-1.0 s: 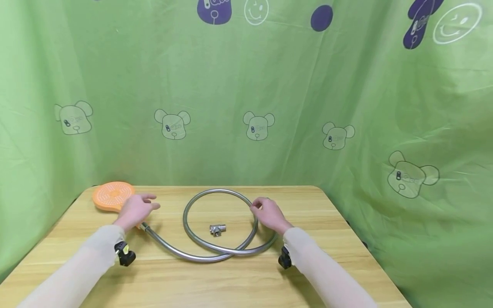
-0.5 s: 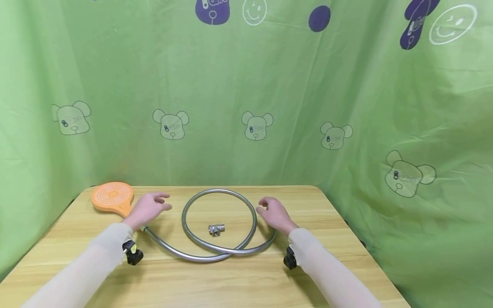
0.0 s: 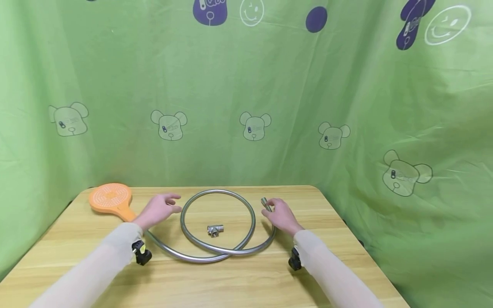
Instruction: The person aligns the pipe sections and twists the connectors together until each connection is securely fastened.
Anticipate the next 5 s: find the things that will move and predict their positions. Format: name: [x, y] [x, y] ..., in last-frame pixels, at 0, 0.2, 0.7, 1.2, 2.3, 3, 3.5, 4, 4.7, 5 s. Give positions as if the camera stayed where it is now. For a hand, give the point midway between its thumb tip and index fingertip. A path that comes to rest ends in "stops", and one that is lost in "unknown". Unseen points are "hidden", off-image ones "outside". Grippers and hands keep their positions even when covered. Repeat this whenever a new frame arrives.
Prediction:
left hand: [195, 202] [200, 204] [209, 209] [212, 211] [213, 213] [218, 217] [221, 219] [224, 224] [228, 229] [228, 228]
right hand: [276, 206] [278, 206] [282, 208] [281, 210] [280, 212] [282, 214] [282, 213] stops

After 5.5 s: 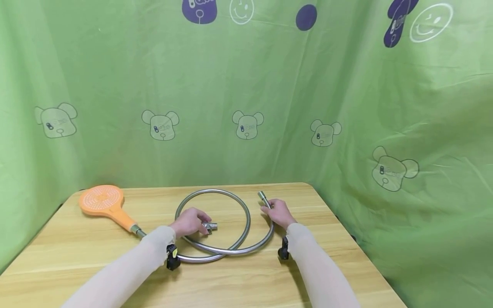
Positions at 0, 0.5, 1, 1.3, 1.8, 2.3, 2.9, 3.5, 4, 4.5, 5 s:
small chrome angle valve: [210, 227] [208, 226] [209, 227] [209, 227] [209, 219] [208, 211] [207, 206] [207, 201] [210, 200] stops
left hand: [222, 226] [220, 226] [221, 227] [220, 226] [223, 219] [221, 211] [221, 206] [221, 200] [224, 198] stops
right hand: [275, 208] [275, 207] [274, 206] [275, 204] [277, 198] [274, 194] [266, 190] [256, 191] [247, 193] [239, 197] [237, 198]

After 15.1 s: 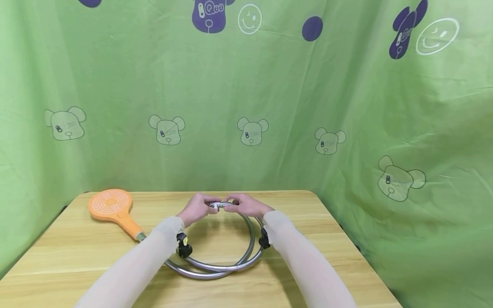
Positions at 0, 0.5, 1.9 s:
small chrome angle valve: [215, 205] [215, 206] [230, 194]
right hand: [236, 206] [237, 206] [251, 201]

